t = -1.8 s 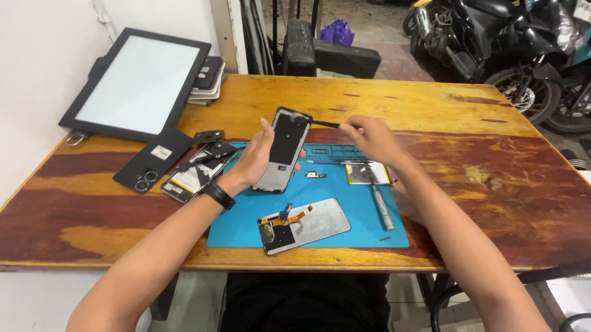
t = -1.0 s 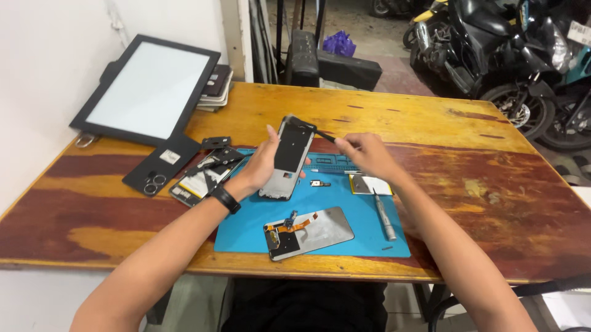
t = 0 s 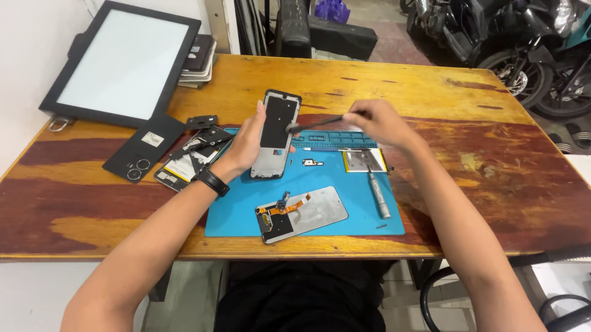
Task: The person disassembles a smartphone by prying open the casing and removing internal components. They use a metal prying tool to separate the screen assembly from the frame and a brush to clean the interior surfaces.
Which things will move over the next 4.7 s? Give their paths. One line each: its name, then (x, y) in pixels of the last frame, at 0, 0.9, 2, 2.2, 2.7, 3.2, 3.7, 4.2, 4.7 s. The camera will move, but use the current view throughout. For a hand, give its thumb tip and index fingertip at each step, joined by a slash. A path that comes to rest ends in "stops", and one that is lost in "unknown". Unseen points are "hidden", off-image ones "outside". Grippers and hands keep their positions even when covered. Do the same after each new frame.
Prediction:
black and silver phone frame: (275, 135) (279, 132) (277, 132) (276, 132) (275, 128) (276, 129) (276, 130) (276, 131) (265, 158)
black cleaning brush: (325, 122) (316, 138) (304, 154) (299, 149) (308, 135) (312, 131) (316, 136) (312, 136) (302, 151)
left hand: (260, 103)/(291, 123) (263, 107)/(295, 121) (260, 101)/(295, 116) (260, 101)/(294, 115) (258, 99)/(291, 112) (260, 100)/(293, 118) (259, 103)/(291, 113) (263, 102)/(292, 123) (284, 128)/(287, 153)
right hand: (346, 121)/(348, 121) (331, 130)/(335, 122) (319, 144)/(327, 133) (317, 140)/(325, 135) (326, 129)/(333, 125) (331, 126)/(337, 121) (330, 131)/(339, 125) (328, 129)/(337, 123) (321, 145)/(327, 135)

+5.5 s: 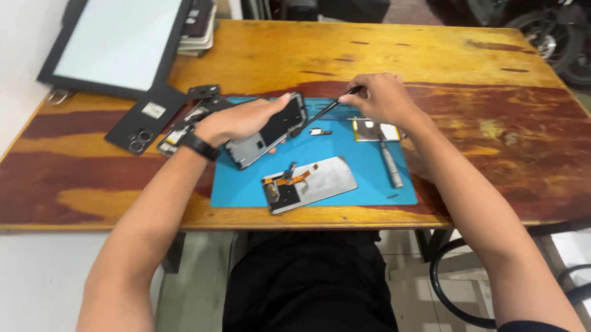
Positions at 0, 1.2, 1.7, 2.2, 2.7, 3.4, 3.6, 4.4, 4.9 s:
black cleaning brush: (325, 111) (312, 116) (278, 144) (288, 141) (329, 104) (333, 103) (296, 136) (281, 143) (304, 126)
left hand: (286, 94)/(287, 134) (280, 90)/(283, 133) (279, 92)/(282, 127) (283, 90)/(275, 117) (280, 86)/(278, 112) (277, 88)/(276, 116) (283, 88)/(273, 104) (280, 89)/(283, 107) (277, 85)/(273, 104)
right hand: (339, 101)/(351, 94) (329, 106)/(340, 93) (297, 139)/(308, 123) (304, 135)/(317, 122) (344, 100)/(358, 92) (347, 98)/(358, 90) (312, 127)/(323, 115) (302, 137)/(312, 123) (319, 120)/(327, 107)

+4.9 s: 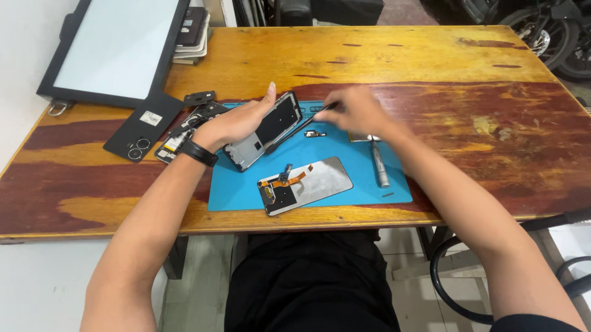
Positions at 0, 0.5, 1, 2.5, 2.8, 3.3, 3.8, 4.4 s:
black and silver phone frame: (264, 132) (265, 129) (265, 129) (276, 111) (280, 113) (280, 108) (282, 110) (277, 106)
black cleaning brush: (302, 126) (330, 100) (306, 116) (304, 77) (301, 78) (298, 104) (300, 109) (301, 92)
left hand: (274, 87)/(271, 105) (270, 83)/(268, 101) (268, 85)/(282, 121) (250, 73)/(294, 93) (254, 76)/(298, 95) (245, 77)/(297, 94) (245, 76)/(303, 90) (247, 77)/(296, 78)
right hand: (317, 120)/(325, 107) (346, 94)/(355, 87) (320, 107)/(328, 95) (333, 80)/(345, 101) (325, 92)/(337, 113) (317, 114)/(333, 133) (321, 105)/(332, 113) (321, 98)/(333, 105)

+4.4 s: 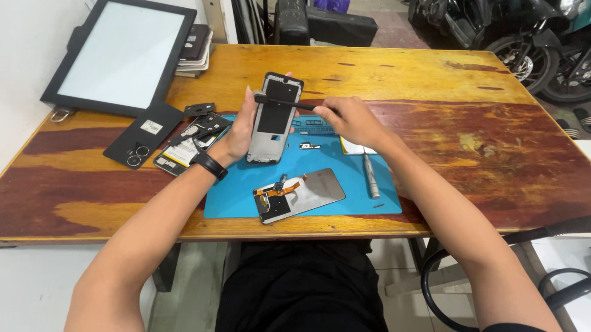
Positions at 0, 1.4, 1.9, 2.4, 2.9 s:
black and silver phone frame: (274, 118) (278, 122) (266, 108) (271, 114) (257, 101)
black cleaning brush: (297, 105) (316, 80) (325, 84) (310, 87) (311, 73)
left hand: (247, 90)/(293, 92) (263, 90)/(298, 100) (246, 80)/(284, 91) (248, 82)/(290, 97) (232, 68)/(276, 83)
right hand: (316, 111)/(328, 118) (338, 82)/(343, 83) (341, 89)/(349, 96) (329, 94)/(336, 104) (338, 83)/(341, 97)

